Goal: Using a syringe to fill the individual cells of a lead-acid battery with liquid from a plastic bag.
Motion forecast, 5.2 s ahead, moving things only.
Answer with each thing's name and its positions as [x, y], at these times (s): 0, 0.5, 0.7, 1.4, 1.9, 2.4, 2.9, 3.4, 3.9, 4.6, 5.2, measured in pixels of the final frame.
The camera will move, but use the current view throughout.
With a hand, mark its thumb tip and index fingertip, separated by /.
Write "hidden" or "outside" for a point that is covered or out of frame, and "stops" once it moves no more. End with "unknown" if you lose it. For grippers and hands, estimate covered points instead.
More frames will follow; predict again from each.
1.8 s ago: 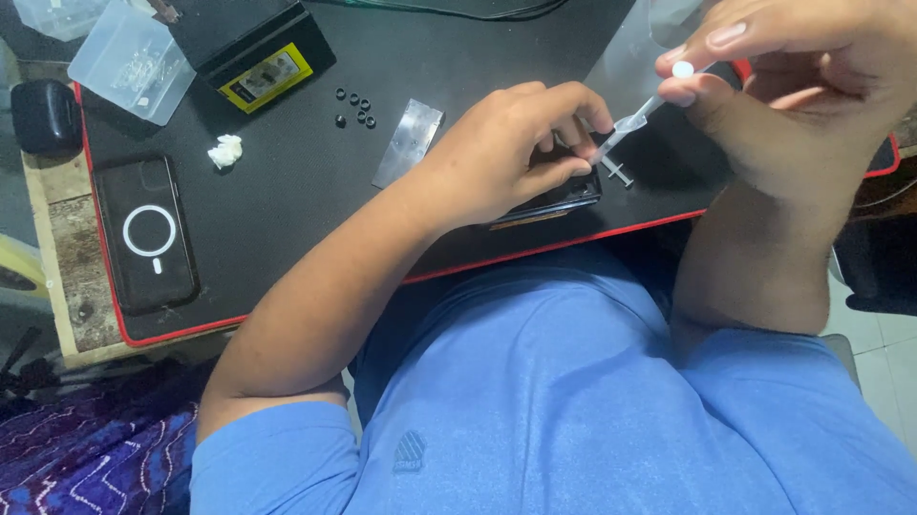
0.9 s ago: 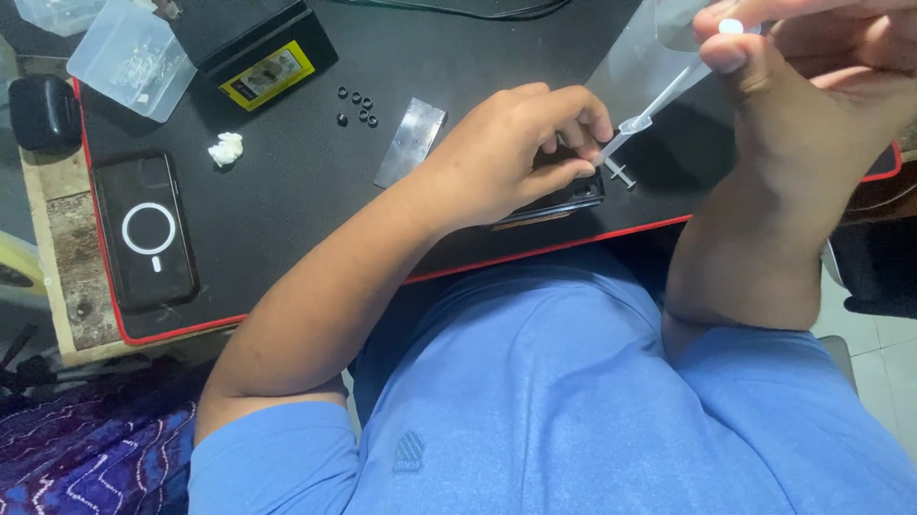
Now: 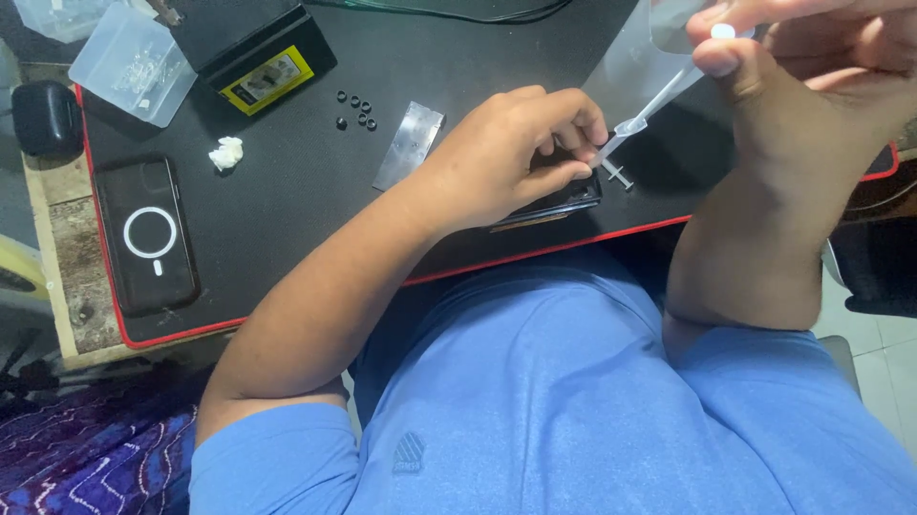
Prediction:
right hand: [700, 41]/[770, 14] [701, 40]/[780, 16] [698, 42]/[783, 12] [702, 45]/[779, 20] [699, 47]/[776, 22] [703, 46]/[775, 26] [702, 59]/[770, 29] [702, 53]/[773, 28] [700, 48]/[765, 30] [608, 158]/[746, 32] [608, 148]/[753, 42]

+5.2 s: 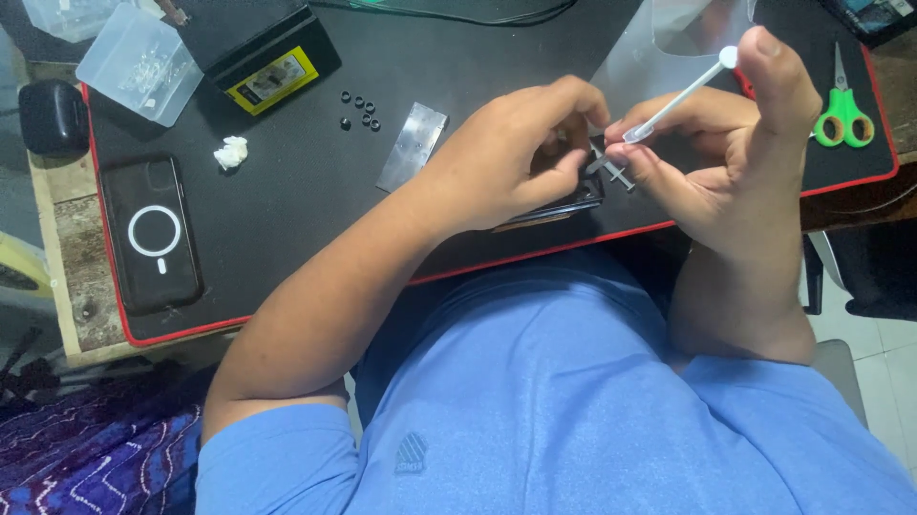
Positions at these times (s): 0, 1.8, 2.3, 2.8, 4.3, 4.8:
syringe with white plunger and teal needle hub: [638, 133] hidden hidden [827, 56] [629, 140] [620, 143]
left hand: [574, 161]/[597, 133] [534, 155]/[588, 105] [530, 158]/[586, 108] [528, 153]/[586, 108] [534, 147]/[583, 137] [540, 151]/[588, 149]

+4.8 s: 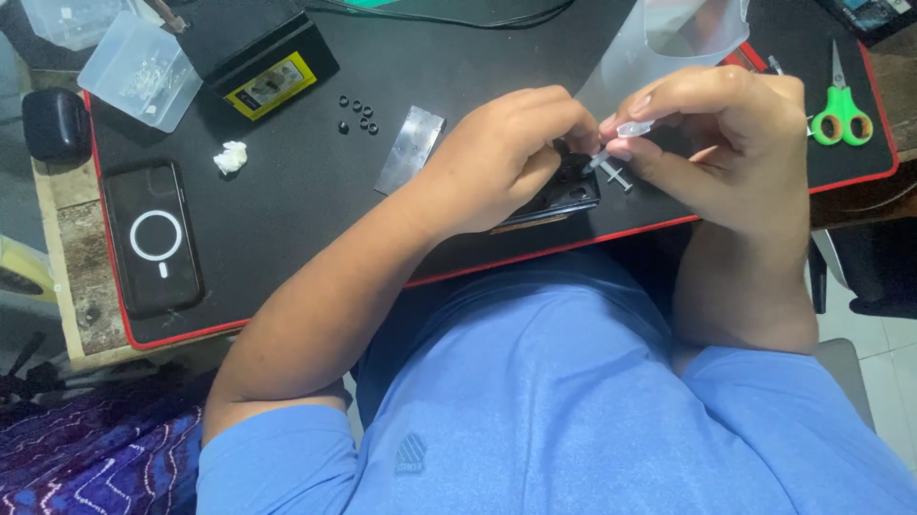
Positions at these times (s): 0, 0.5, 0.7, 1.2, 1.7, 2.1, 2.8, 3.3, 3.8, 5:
left hand: [537, 152]/[585, 149] [597, 172]/[600, 160] [589, 163]/[599, 162] [586, 170]/[599, 162] [585, 170]/[596, 160] [583, 167]/[596, 161] [584, 164]/[594, 166] [583, 168]/[591, 165] [584, 165]/[592, 164] [590, 163]/[593, 152]
right hand: [605, 141]/[636, 115] [612, 128]/[628, 118] [612, 129]/[632, 119] [609, 129]/[638, 117] [624, 118]/[676, 94] [640, 101]/[704, 79] [683, 54]/[778, 31] [683, 56]/[775, 34] [681, 56]/[779, 33] [613, 139]/[719, 19]

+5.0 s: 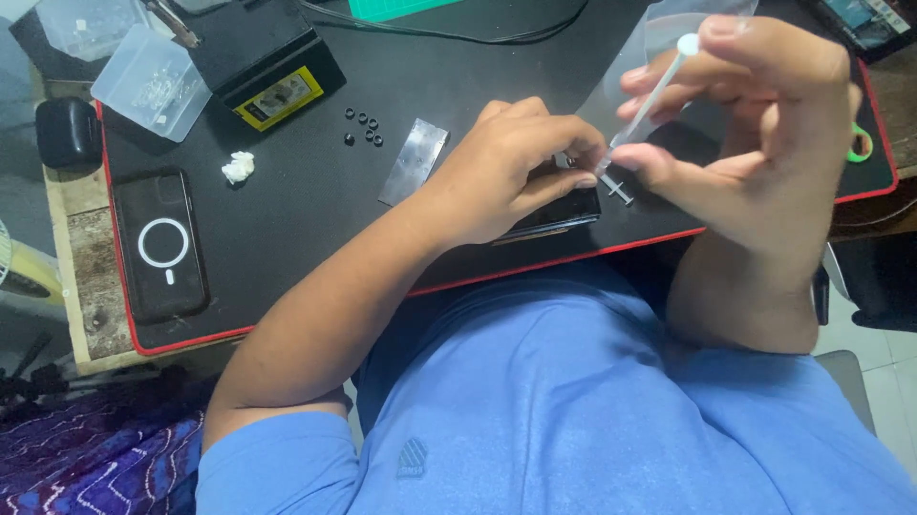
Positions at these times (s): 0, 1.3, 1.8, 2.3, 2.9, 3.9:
syringe with white plunger and teal needle hub: [619, 145] [758, 15] [747, 16] [795, 95] [657, 147] [615, 161]
left hand: [591, 179]/[594, 168] [554, 150]/[593, 84] [542, 158]/[594, 85] [547, 148]/[596, 113] [549, 152]/[589, 140] [534, 159]/[593, 145]
right hand: [612, 158]/[716, 47] outside/[827, 40] outside [856, 57]/[855, 57] [664, 131]/[733, 112] [605, 144]/[642, 135]

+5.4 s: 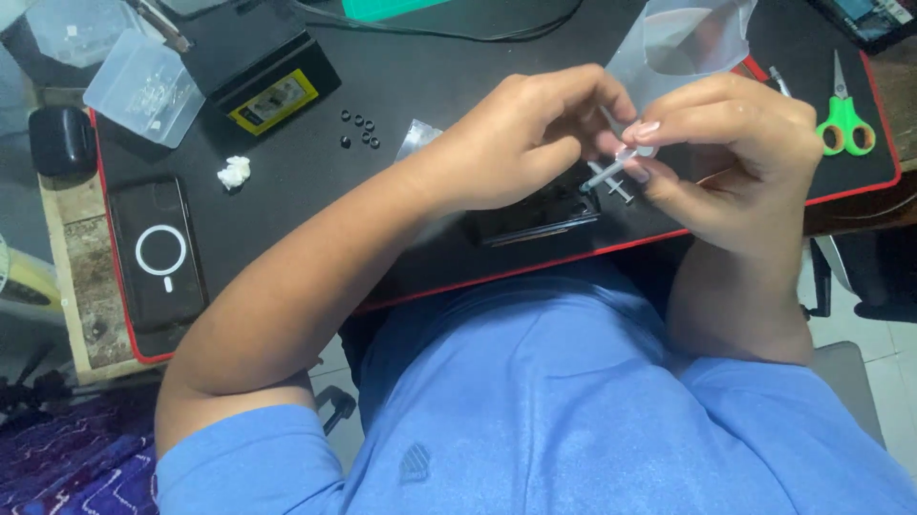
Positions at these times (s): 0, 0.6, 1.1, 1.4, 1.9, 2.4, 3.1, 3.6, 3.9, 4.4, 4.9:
syringe with white plunger and teal needle hub: [616, 166] [615, 159] [614, 154] [617, 153] [618, 153] [622, 152] [629, 149] stops
left hand: [567, 140]/[626, 125] [595, 177]/[620, 149] [598, 178]/[618, 144] [598, 176]/[619, 148] [593, 179]/[601, 161] [591, 182]/[596, 165] stops
right hand: [614, 149]/[638, 135] [624, 137]/[644, 137] [619, 142]/[626, 107] [614, 148]/[639, 122] [624, 135]/[652, 123] [628, 121]/[668, 116] [657, 87]/[717, 93] [684, 75]/[749, 83] stops

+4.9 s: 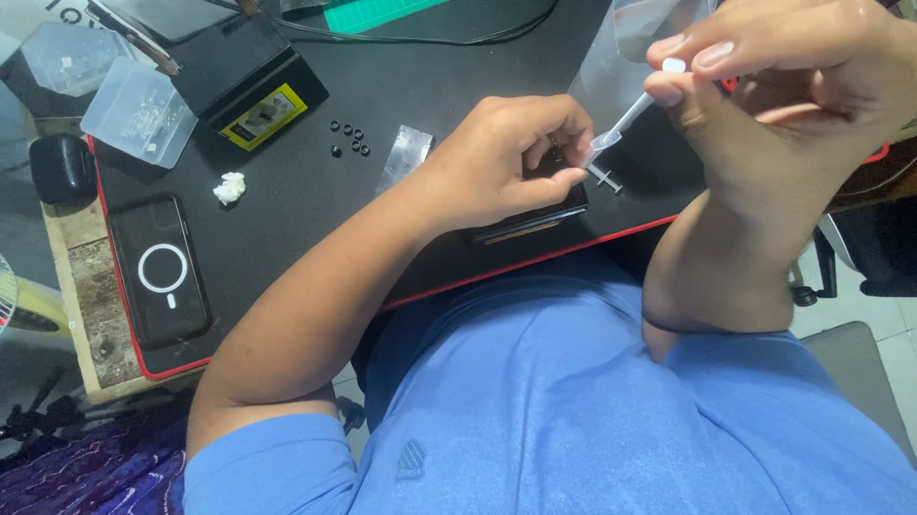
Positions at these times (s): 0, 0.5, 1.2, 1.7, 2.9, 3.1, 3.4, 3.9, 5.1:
syringe with white plunger and teal needle hub: [606, 139] [608, 138] [615, 129] [616, 121] [704, 4] hidden hidden hidden [635, 134]
left hand: [571, 177]/[575, 159] [571, 177]/[575, 159] [584, 164]/[580, 159] [590, 158]/[587, 150] [530, 139]/[569, 75] [529, 142]/[569, 79] [532, 140]/[571, 81] [531, 137]/[572, 83] [525, 137]/[575, 114]
right hand: [647, 61]/[713, 70] [649, 62]/[720, 65] [641, 105]/[704, 45] [599, 141]/[714, 14] outside/[838, 30] unknown

